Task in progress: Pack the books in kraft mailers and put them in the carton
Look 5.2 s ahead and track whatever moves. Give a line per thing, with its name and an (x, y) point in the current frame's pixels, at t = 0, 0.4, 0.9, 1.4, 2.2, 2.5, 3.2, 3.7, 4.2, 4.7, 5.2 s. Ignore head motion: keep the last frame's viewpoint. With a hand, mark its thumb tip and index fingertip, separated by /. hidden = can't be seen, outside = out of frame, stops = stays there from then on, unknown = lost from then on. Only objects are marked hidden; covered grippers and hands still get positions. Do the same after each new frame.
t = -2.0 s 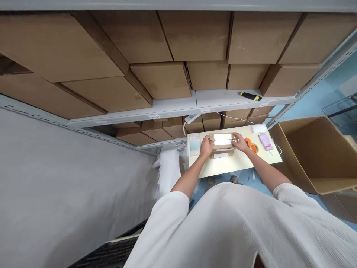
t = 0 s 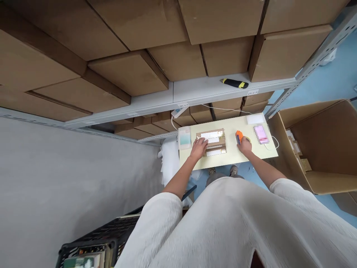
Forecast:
orange and blue tape dispenser: (241, 138) (239, 137) (215, 132) (220, 132) (222, 133) (220, 133) (216, 134) stops
left hand: (206, 145)/(208, 142) (206, 145)/(209, 142) (206, 145)/(208, 141) (204, 146)/(207, 141) (213, 133)/(208, 131) (210, 136)/(204, 132) (199, 136)/(190, 132) (193, 141)/(186, 137) (197, 141)/(192, 138) (197, 142)/(194, 136) (204, 148)/(202, 132)
right hand: (236, 143)/(239, 139) (241, 140)/(241, 134) (221, 127)/(220, 126) (222, 139)/(224, 132) (224, 141)/(225, 133) (223, 141)/(224, 134) (221, 141)/(221, 134) (220, 140)/(218, 135) stops

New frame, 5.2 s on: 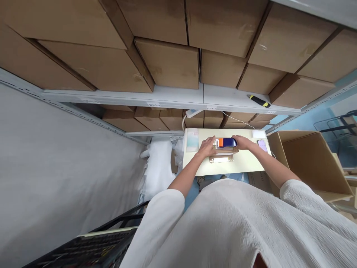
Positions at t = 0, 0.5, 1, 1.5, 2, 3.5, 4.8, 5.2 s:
small kraft box with white label: (223, 151) (222, 151) (222, 150) (222, 149) (222, 149) (223, 149) (224, 149) (226, 138)
orange and blue tape dispenser: (228, 142) (228, 144) (242, 143) (253, 143) (245, 145) (249, 147) stops
left hand: (217, 154)/(217, 138) (216, 154)/(218, 140) (216, 154)/(217, 139) (216, 154)/(216, 139) (217, 155)/(216, 139) (218, 155)/(217, 141) (216, 143)/(214, 138) (218, 133)/(216, 131)
right hand: (235, 148)/(232, 142) (236, 149)/(233, 143) (249, 147)/(246, 143) (260, 148)/(258, 143) (253, 148)/(248, 143) (250, 150)/(250, 148) (235, 143)/(238, 136) (240, 135)/(239, 132)

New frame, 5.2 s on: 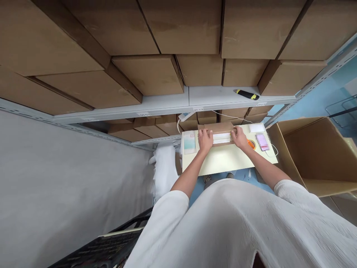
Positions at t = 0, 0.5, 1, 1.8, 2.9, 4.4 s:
small kraft box with white label: (221, 136) (219, 144) (220, 135) (220, 142) stops
left hand: (210, 132)/(208, 130) (210, 150)/(208, 144) (212, 145)/(208, 138) (211, 146)/(211, 143) (195, 145)/(194, 141) (190, 147)/(186, 143)
right hand: (232, 131)/(233, 128) (231, 145)/(232, 143) (229, 140)/(233, 131) (233, 141)/(230, 138) (226, 151)/(222, 134) (226, 153)/(223, 134)

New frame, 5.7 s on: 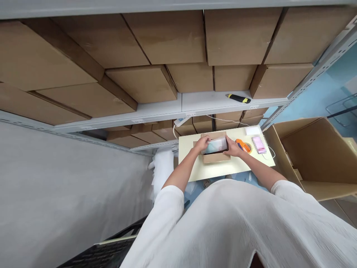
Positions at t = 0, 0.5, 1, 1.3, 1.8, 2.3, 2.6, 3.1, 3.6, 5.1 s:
orange and blue tape dispenser: (243, 146) (243, 146) (243, 146) (243, 146) (243, 146) (242, 146) (242, 145) (223, 138) (221, 140) (220, 142)
left hand: (208, 144)/(211, 141) (197, 146)/(190, 140) (208, 166)/(209, 148) (206, 154)/(204, 143) (209, 154)/(211, 145) (209, 154)/(211, 147) (210, 154)/(212, 147) (210, 153)/(212, 147) (209, 154)/(212, 147) (210, 143)/(203, 138)
right hand: (223, 153)/(225, 134) (224, 143)/(227, 131) (225, 140)/(228, 130) (228, 135)/(228, 130) (227, 143)/(226, 142) (241, 151)/(242, 149) (244, 148)/(243, 148) (228, 136)/(229, 139) (222, 148)/(226, 141) (225, 149)/(224, 142)

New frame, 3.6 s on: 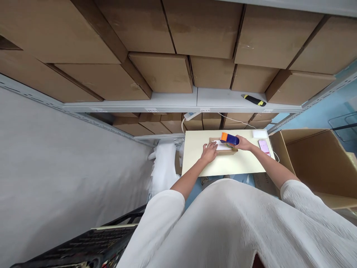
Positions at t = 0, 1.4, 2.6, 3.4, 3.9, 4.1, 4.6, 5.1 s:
orange and blue tape dispenser: (230, 139) (230, 141) (231, 140) (231, 141) (230, 141) (230, 142) (239, 142) (253, 143)
left hand: (217, 152)/(219, 146) (219, 141)/(213, 135) (202, 145)/(197, 141) (209, 146)/(206, 144) (218, 150)/(218, 137) (218, 152)/(218, 138) stops
right hand: (231, 147)/(234, 141) (233, 149)/(233, 142) (241, 145)/(238, 141) (240, 145)/(237, 141) (237, 145)/(235, 141) (239, 146)/(236, 141) (247, 148)/(244, 143) (262, 148)/(259, 143)

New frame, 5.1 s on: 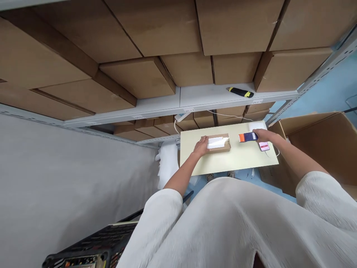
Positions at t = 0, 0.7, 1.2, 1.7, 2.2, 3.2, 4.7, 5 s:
orange and blue tape dispenser: (248, 137) (235, 139) (244, 135) (219, 102) (213, 94) stops
left hand: (210, 150)/(209, 138) (210, 151)/(210, 138) (209, 150)/(210, 138) (210, 150)/(211, 138) (211, 150)/(211, 139) (223, 146)/(223, 136) (251, 134)/(249, 130) (255, 127)/(250, 123)
right hand: (258, 142)/(255, 137) (242, 145)/(238, 138) (242, 139)/(248, 139) (223, 107)/(222, 100) (217, 99)/(217, 89) (240, 144)/(242, 139) (259, 133)/(257, 126) (261, 131)/(258, 126)

